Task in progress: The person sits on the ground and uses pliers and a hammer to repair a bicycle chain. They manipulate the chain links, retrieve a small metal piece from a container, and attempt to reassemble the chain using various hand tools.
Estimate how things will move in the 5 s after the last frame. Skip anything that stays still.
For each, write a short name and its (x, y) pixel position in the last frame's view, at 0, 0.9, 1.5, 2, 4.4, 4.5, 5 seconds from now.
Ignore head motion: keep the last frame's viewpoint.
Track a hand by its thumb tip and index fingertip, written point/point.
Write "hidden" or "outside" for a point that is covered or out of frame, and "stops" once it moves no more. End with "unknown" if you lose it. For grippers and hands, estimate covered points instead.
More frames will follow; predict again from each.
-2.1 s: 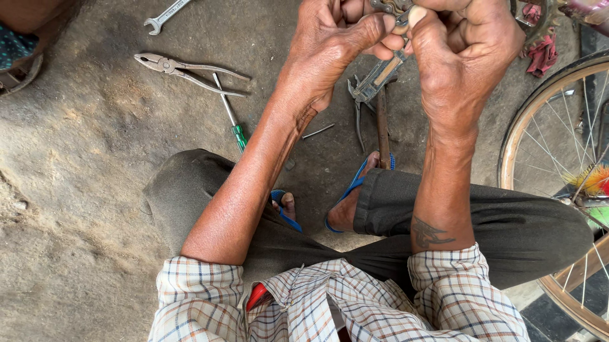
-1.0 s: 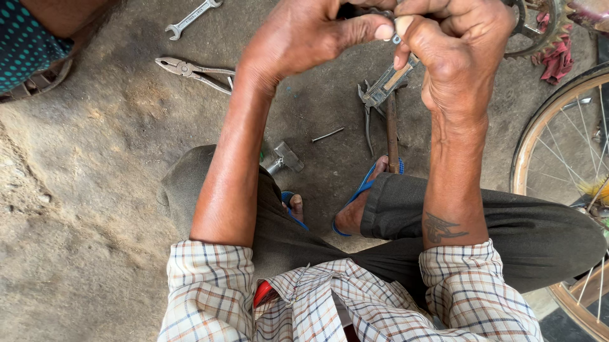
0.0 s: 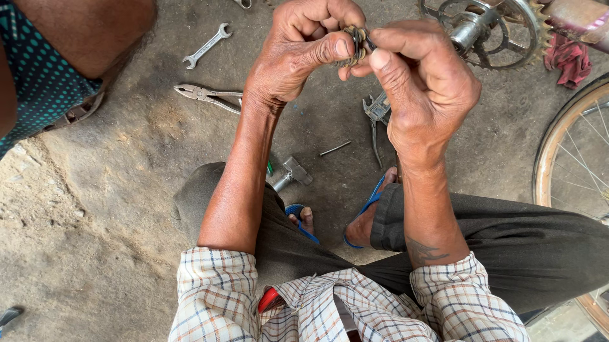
bicycle chain: (356, 45) (360, 41) (357, 31) (341, 48) (334, 49) (331, 49) (315, 52)
left hand: (349, 45)/(362, 35) (355, 46)/(370, 27) (352, 37)/(351, 29) (344, 39)/(340, 39) unknown
right hand: (376, 49)/(379, 40) (386, 39)/(389, 26) (369, 41)/(366, 32) (367, 45)/(362, 36) (353, 47)/(351, 41) (351, 47)/(350, 39) (339, 38)/(333, 40)

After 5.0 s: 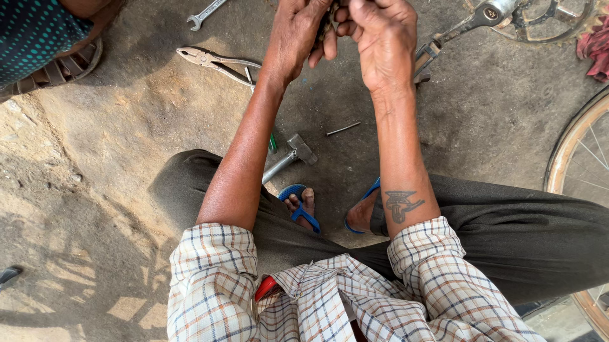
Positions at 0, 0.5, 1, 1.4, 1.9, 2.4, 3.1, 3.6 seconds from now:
bicycle chain: (330, 17) (321, 20) (321, 4) (312, 3) (317, 22) (320, 38) (307, 39) (317, 57)
left hand: outside/(339, 7) outside outside (313, 11)/(309, 17) (310, 27)/(314, 27) (313, 23)/(314, 31) outside/(290, 11) (311, 8)/(314, 13)
right hand: (359, 0)/(352, 2) (346, 1)/(335, 6) (336, 0)/outside (322, 10)/outside (325, 22)/(321, 6) (330, 34)/(324, 25) (322, 34)/(323, 29) (338, 37)/(332, 31)

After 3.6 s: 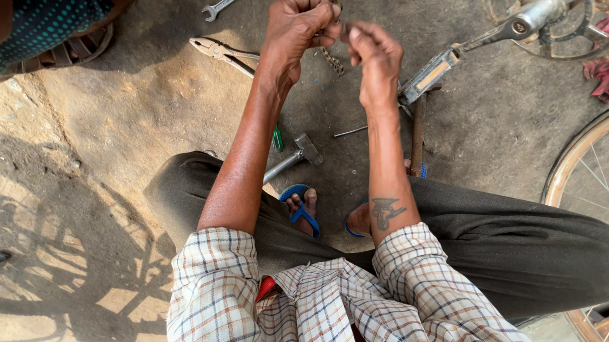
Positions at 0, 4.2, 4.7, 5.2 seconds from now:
small worn chain link pieces: hidden (356, 66) (342, 95) hidden
right hand: (354, 39)/(348, 32) (347, 64)/(348, 64) (344, 95)/(340, 93) (339, 60)/(328, 50)

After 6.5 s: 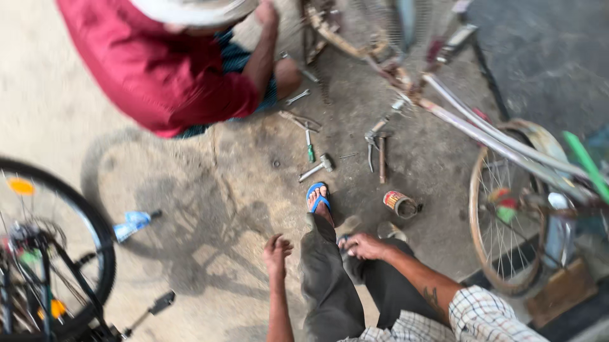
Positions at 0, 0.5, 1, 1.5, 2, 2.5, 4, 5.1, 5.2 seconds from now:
left hand: (281, 233)/(283, 227) (357, 276)/(354, 272) outside/(432, 338) outside outside outside outside outside outside
right hand: (349, 253)/(345, 249) (390, 304)/(388, 297) outside outside outside outside outside outside outside

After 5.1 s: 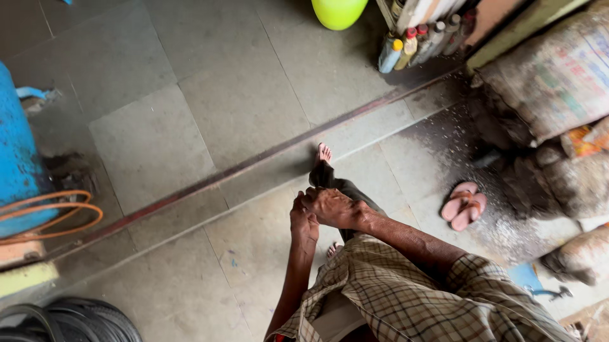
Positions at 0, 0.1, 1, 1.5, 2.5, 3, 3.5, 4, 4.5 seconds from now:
left hand: (305, 198)/(306, 192) (292, 175)/(299, 172) (285, 46)/(290, 48) (263, 45)/(270, 50) outside outside outside outside outside
right hand: (318, 196)/(310, 186) (317, 147)/(303, 143) (379, 51)/(375, 53) outside outside outside outside outside outside

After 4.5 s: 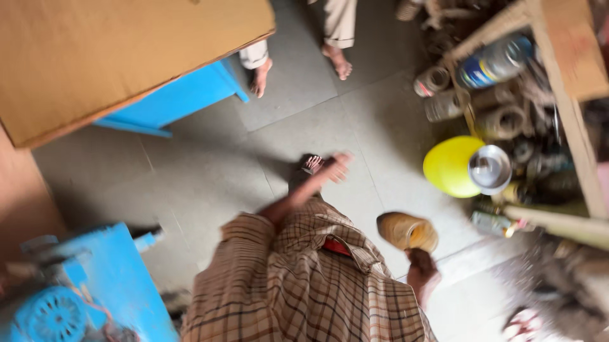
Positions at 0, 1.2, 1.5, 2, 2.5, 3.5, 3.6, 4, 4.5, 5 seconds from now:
grimy plastic jar: (407, 233) outside outside outside outside outside outside outside outside outside
left hand: (349, 146)/(349, 148) (558, 326)/(553, 337) outside outside outside outside outside outside outside outside
right hand: (413, 253)/(412, 249) outside outside outside outside outside outside outside outside outside

